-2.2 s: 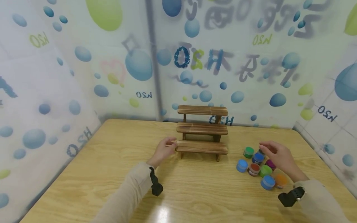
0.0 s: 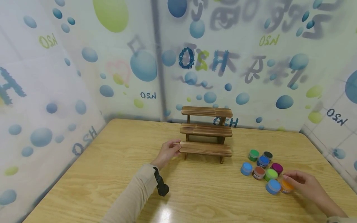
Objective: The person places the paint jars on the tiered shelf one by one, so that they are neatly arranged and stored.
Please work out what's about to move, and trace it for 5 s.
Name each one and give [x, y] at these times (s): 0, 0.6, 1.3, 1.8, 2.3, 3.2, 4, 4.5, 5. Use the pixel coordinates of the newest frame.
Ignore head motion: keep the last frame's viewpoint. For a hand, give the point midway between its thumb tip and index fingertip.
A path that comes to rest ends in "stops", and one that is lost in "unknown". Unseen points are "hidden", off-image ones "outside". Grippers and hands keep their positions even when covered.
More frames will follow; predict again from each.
orange paint jar: [286, 186] [286, 186] [287, 185] [286, 185] [287, 186] [292, 182] [288, 161] [271, 148] [253, 134]
right hand: [281, 176] [280, 179] [279, 180] [279, 181] [279, 182] [286, 178] [281, 158] [265, 144] [248, 130]

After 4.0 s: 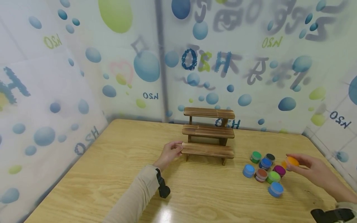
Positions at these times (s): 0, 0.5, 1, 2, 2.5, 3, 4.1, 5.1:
orange paint jar: [291, 164] [273, 150] [256, 135] [217, 115] [206, 111] [199, 108] [194, 108] [193, 107]
right hand: [284, 160] [267, 146] [250, 132] [211, 112] [200, 109] [192, 106] [187, 106] [187, 104]

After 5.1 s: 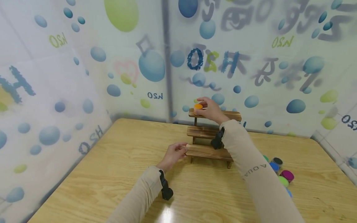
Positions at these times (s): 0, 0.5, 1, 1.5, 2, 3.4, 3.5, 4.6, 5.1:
right hand: [193, 105] [200, 103] [214, 106] [241, 117] [260, 145] [283, 169] stops

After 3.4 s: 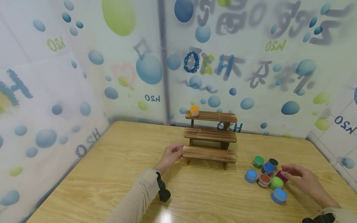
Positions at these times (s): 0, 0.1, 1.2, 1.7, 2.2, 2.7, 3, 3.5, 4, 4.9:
magenta paint jar: [282, 177] [282, 177] [282, 174] [282, 173] [282, 174] [282, 174] [282, 174] [288, 170] [282, 156] [247, 134]
right hand: [278, 170] [278, 170] [276, 173] [276, 170] [276, 171] [275, 172] [276, 172] [283, 167] [280, 154] [244, 131]

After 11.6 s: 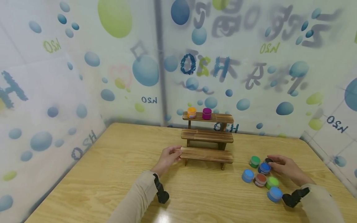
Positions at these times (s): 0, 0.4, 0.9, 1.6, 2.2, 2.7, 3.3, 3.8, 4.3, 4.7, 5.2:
black paint jar: [268, 162] [268, 162] [268, 163] [271, 163] [275, 159] [271, 154] [262, 140] [247, 132] [233, 123] [225, 116] [223, 115]
right hand: [265, 160] [265, 160] [265, 161] [268, 161] [272, 156] [268, 150] [259, 137] [244, 128] [230, 119] [222, 113] [220, 112]

